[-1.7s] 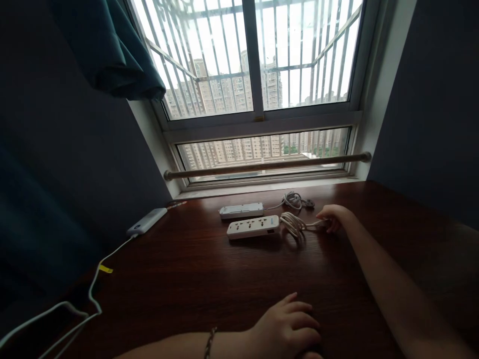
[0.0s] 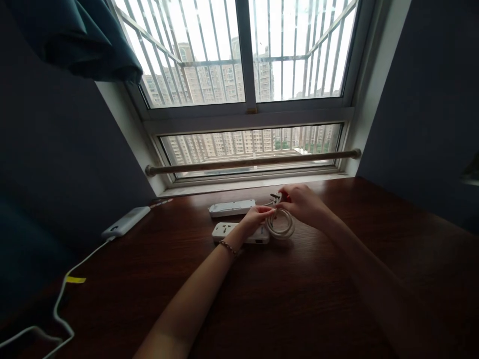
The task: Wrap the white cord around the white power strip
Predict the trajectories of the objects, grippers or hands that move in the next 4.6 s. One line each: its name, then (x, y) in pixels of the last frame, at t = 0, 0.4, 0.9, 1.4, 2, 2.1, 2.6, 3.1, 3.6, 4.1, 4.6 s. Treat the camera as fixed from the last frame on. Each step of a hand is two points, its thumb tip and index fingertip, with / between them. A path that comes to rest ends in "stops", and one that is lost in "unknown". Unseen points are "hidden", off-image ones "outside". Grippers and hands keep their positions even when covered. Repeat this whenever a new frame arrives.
left hand: (275, 212)/(278, 213) (275, 214)/(278, 210) (273, 213)/(276, 206) (264, 212)/(267, 203) (266, 205)/(270, 203) (266, 205)/(269, 202) (270, 208)/(269, 202) (271, 211)/(270, 207) (273, 208)/(273, 204) (274, 208)/(273, 210) (268, 205)/(271, 205)
right hand: (278, 204)/(279, 200) (278, 204)/(284, 205) (285, 207)/(290, 207) (270, 215)/(273, 211) (273, 218)/(273, 206) (274, 218)/(271, 205) (275, 213)/(281, 202) (277, 215)/(278, 200) (281, 200)/(278, 202) (283, 212)/(284, 196) (276, 217)/(286, 191)

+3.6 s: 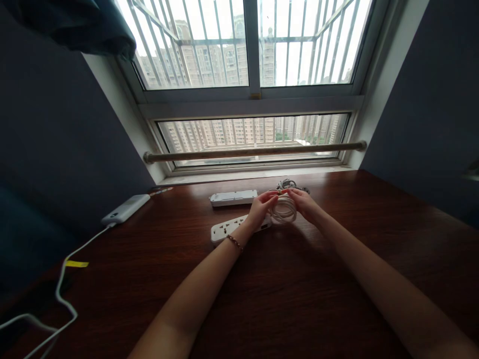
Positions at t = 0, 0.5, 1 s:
right hand: (286, 190)/(282, 192) (287, 202)/(288, 186) (280, 207)/(290, 181)

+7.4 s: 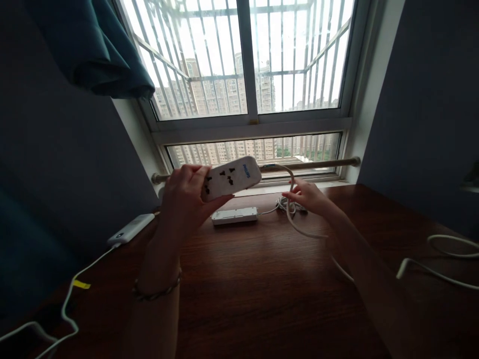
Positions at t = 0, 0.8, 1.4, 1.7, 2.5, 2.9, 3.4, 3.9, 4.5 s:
white power strip with white cord: (225, 181) (238, 187) (262, 208) (269, 209) (256, 200) (261, 210) (288, 226) (270, 197) (253, 205)
left hand: (231, 197)/(213, 168) (247, 195)/(229, 184) (262, 217)/(264, 193) (272, 224)/(276, 195) (261, 206)/(251, 184) (270, 216)/(269, 205) (288, 234)/(290, 211) (284, 214)/(265, 189) (264, 205)/(263, 206)
right hand: (282, 194)/(286, 188) (260, 218)/(263, 222) (283, 189)/(283, 190) (288, 181)/(283, 188) (272, 219)/(277, 223) (273, 217)/(283, 214) (286, 203)/(290, 203) (274, 208)/(277, 206) (293, 209)/(297, 212)

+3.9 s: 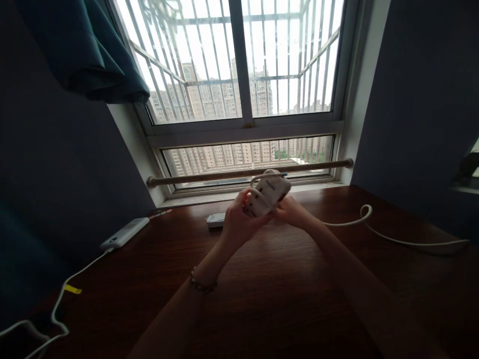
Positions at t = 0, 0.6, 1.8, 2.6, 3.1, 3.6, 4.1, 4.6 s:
white power strip with white cord: (261, 198) (246, 207) (251, 204) (275, 233) (291, 252) (276, 202) (247, 202) (259, 214)
left hand: (273, 215)/(256, 191) (255, 207)/(255, 208) (249, 217)/(243, 192) (266, 223)/(277, 220) (276, 235)/(285, 229) (286, 227)/(273, 200) (251, 201)/(258, 202) (270, 222)/(264, 224)
right hand: (266, 209)/(269, 208) (284, 210)/(289, 213) (286, 211)/(291, 210) (279, 230)/(284, 216) (270, 204)/(272, 210) (272, 191)/(266, 199) (296, 222)/(302, 226) (279, 220)/(284, 221)

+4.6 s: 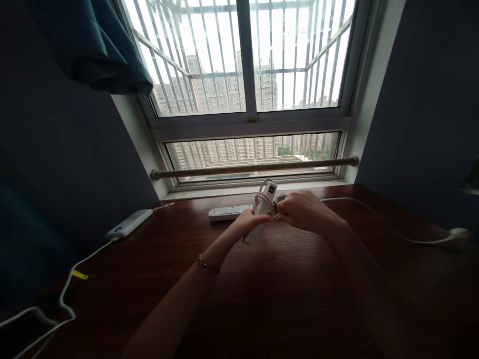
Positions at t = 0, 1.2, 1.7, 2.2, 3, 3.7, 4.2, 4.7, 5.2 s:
white power strip with white cord: (260, 209) (275, 230) (293, 247) (274, 191) (258, 206) (276, 235) (283, 240) (264, 190) (239, 187)
left hand: (271, 217)/(265, 219) (262, 220)/(274, 214) (274, 230)/(295, 230) (279, 218)/(264, 188) (263, 223)/(258, 208) (261, 222)/(279, 218) (265, 231)/(279, 214) (267, 213)/(256, 185) (246, 201)/(236, 192)
right hand: (280, 216)/(285, 217) (265, 218)/(271, 202) (280, 191)/(269, 195) (269, 198)/(269, 206) (279, 204)/(287, 204) (271, 231)/(274, 210) (282, 216)/(268, 195) (264, 197)/(264, 206) (284, 195)/(294, 200)

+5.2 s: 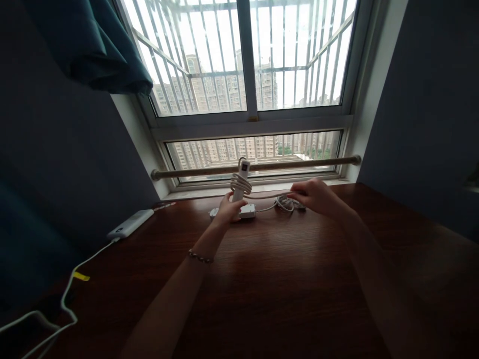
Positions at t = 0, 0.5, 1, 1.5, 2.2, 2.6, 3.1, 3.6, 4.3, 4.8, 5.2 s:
white power strip with white cord: (240, 186) (276, 217) (302, 242) (277, 183) (256, 192) (262, 196) (254, 175) (259, 177) (255, 174) (253, 185) (265, 185)
left hand: (247, 201)/(237, 192) (259, 223)/(270, 198) (274, 224)/(290, 219) (281, 213)/(263, 183) (263, 201)/(267, 203) (268, 201)/(272, 203) (267, 207)/(250, 181) (274, 214)/(263, 189) (267, 208)/(255, 186) (261, 203)/(262, 192) (272, 209)/(272, 193)
right hand: (286, 195)/(297, 200) (286, 211)/(289, 210) (295, 223)/(287, 206) unknown

